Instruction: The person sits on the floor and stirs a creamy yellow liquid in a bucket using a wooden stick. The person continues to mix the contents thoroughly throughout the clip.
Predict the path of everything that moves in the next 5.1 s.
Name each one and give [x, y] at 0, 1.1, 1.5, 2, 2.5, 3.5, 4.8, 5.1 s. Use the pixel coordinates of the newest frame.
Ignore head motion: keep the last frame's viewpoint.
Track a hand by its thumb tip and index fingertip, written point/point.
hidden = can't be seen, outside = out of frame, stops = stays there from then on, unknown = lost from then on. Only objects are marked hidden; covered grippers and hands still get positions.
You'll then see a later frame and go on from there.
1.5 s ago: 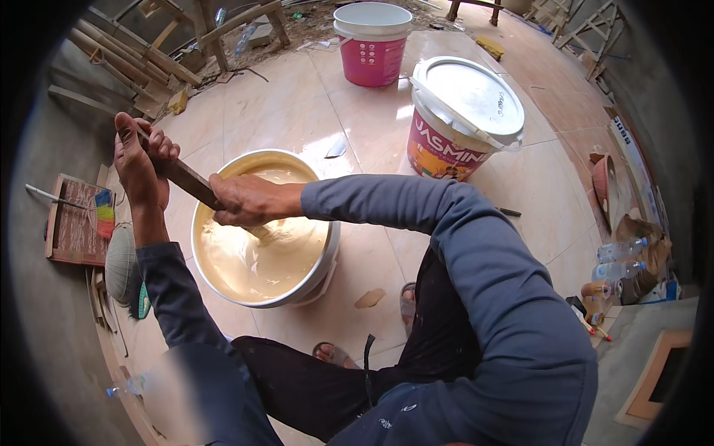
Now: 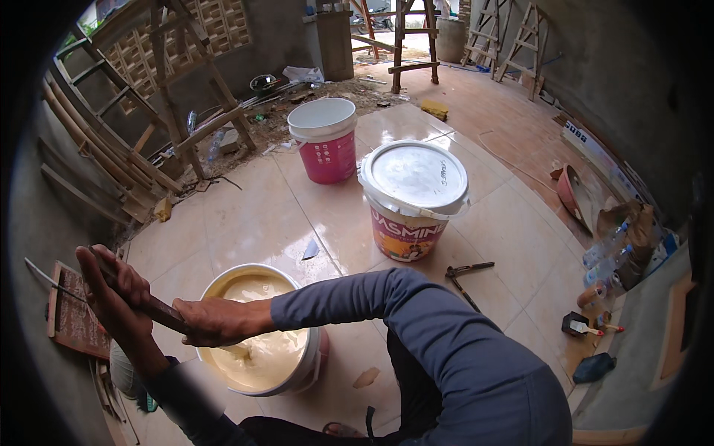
wooden stirring stick: [170, 317] [175, 314] [190, 286] [181, 318] [180, 296] [170, 316] [193, 289] [199, 312]
left hand: [78, 249]/[107, 257] [87, 249]/[116, 258] [111, 247]/[139, 251] [102, 242]/[125, 250] [93, 255]/[126, 255] [76, 247]/[111, 252] [109, 243]/[143, 251] [117, 236]/[149, 251]
right hand: [192, 342]/[186, 317] [196, 341]/[190, 316] [211, 307]/[208, 286] [201, 347]/[198, 324] [198, 320]/[193, 297] [188, 338]/[186, 314] [211, 303]/[208, 283] [221, 336]/[219, 319]

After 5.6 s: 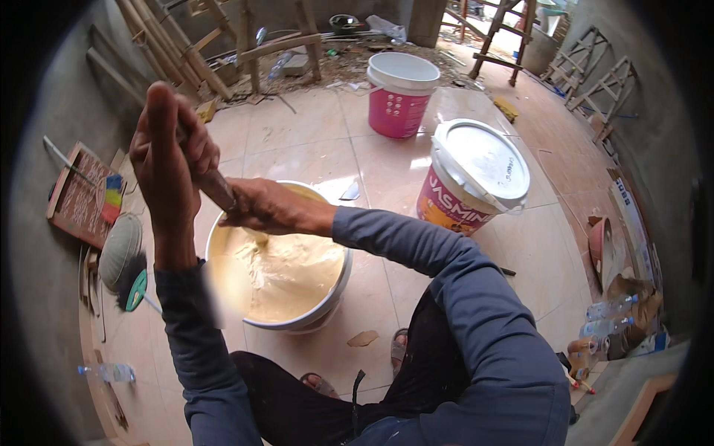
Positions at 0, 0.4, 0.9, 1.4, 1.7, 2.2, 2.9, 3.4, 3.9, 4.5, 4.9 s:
wooden stirring stick: [216, 190] [247, 188] [236, 206] [254, 191] [238, 210] [231, 198] [238, 211] [241, 190] [234, 202] [241, 185] [258, 182]
left hand: [152, 91]/[185, 122] [186, 91]/[209, 119] [164, 102]/[205, 118] [190, 95]/[215, 125] [189, 95]/[205, 131] [169, 81]/[187, 122] [194, 95]/[205, 133] [181, 105]/[209, 130] [181, 98]/[197, 132] [196, 93]/[207, 125] [206, 78]/[218, 112]
right hand: [226, 227]/[231, 201] [253, 227]/[260, 203] [236, 246]/[246, 223] [260, 228]/[267, 209] [242, 253]/[255, 242] [232, 235]/[243, 217] [244, 255]/[253, 244] [242, 222]/[252, 208] [245, 243]/[254, 229] [242, 222]/[252, 205] [263, 221]/[275, 208]

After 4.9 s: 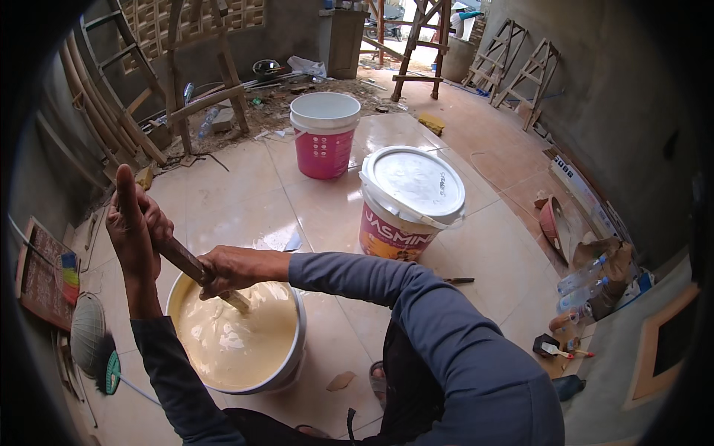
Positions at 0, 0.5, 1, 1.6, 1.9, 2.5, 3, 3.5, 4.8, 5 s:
wooden stirring stick: [189, 264] [176, 288] [179, 267] [165, 280] [181, 264] [170, 333] [192, 259] [182, 300] [173, 295] [182, 274]
left hand: [121, 172]/[138, 202] [117, 183]/[132, 216] [102, 195]/[134, 214] [100, 181]/[128, 219] [97, 184]/[141, 213] [73, 154]/[118, 219] [109, 184]/[142, 207] [123, 180]/[137, 221] [112, 193]/[130, 235] [109, 199]/[139, 229]
right hand: [204, 299]/[212, 284] [187, 322]/[198, 310] [204, 295]/[206, 285] [181, 307]/[187, 294] [197, 288]/[206, 278] [188, 343]/[189, 326] [207, 288]/[214, 271] [195, 338]/[204, 324] [184, 326]/[190, 307] [193, 298]/[199, 281]

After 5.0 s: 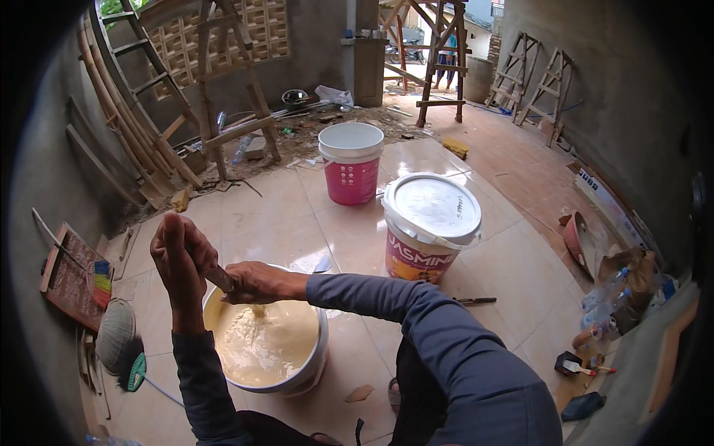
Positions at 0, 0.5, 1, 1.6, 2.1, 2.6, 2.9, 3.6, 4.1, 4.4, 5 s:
wooden stirring stick: [221, 279] [221, 295] [224, 278] [221, 299] [225, 267] [209, 294] [211, 274] [200, 295] [220, 272] [202, 268] [194, 303]
left hand: [164, 212]/[187, 237] [181, 199]/[191, 234] [173, 208]/[198, 235] [181, 197]/[197, 234] [170, 195]/[195, 227] [172, 201]/[181, 230] [159, 187]/[179, 222] [158, 203]/[170, 234] [159, 202]/[184, 228] [148, 194]/[168, 221] [136, 213]/[153, 243]
right hand: [228, 302]/[234, 288] [229, 332]/[243, 325] [229, 303]/[237, 289] [228, 336]/[240, 330] [237, 292]/[249, 287] [219, 327]/[226, 323] [220, 297]/[231, 292] [211, 324]/[221, 319] [232, 290]/[243, 283] [214, 290]/[225, 284] [212, 335]/[219, 327]

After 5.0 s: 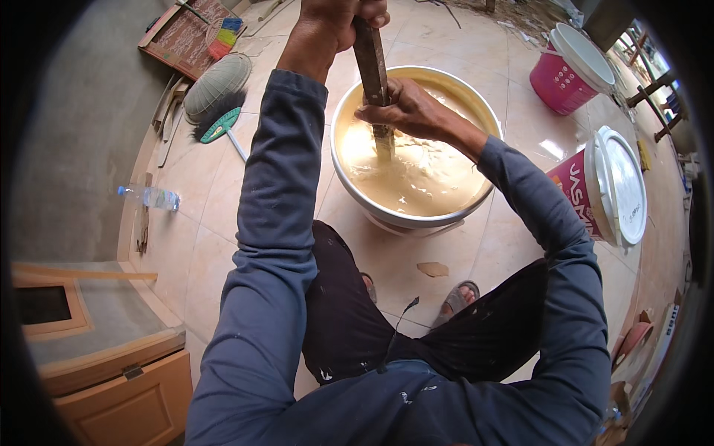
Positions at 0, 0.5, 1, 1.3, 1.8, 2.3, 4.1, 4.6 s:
wooden stirring stick: [371, 67] [439, 63] [355, 66] [429, 81] [403, 59] [432, 83] [397, 87] [523, 32]
left hand: outside outside outside outside outside outside outside [534, 8]/[507, 41]
right hand: [359, 115]/[372, 112] [420, 100]/[429, 91] [352, 117]/[374, 113] [412, 131]/[427, 127] [386, 100]/[400, 99] [416, 127]/[431, 120] [376, 140]/[391, 132] [461, 126]/[459, 106]

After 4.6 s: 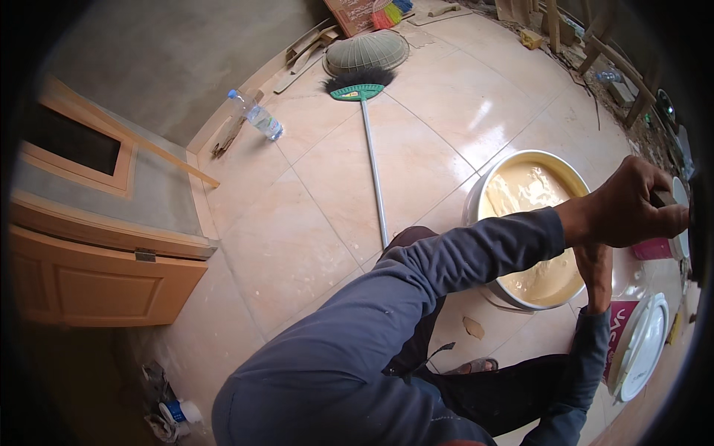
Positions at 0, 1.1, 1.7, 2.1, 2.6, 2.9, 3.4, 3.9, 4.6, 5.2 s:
wooden stirring stick: [658, 203] [644, 232] [656, 183] [634, 197] [637, 175] [640, 234] [586, 218] [598, 185] [589, 183] [573, 202]
left hand: [679, 219]/[650, 215] [674, 270]/[657, 246] [687, 199]/[652, 212] [672, 231]/[644, 214] [685, 193]/[644, 204] [678, 267]/[647, 246] [668, 155]/[635, 186] [670, 216]/[635, 210] [674, 214]/[629, 219] [636, 95]/[613, 143]
right hand: [572, 233]/[579, 215] [563, 225]/[568, 212] [548, 245]/[553, 226] [551, 207]/[563, 185] [542, 241]/[546, 225] [539, 221]/[549, 201] [550, 231]/[559, 229] [537, 202]/[540, 197] [525, 219]/[530, 216] [536, 225]/[543, 225]

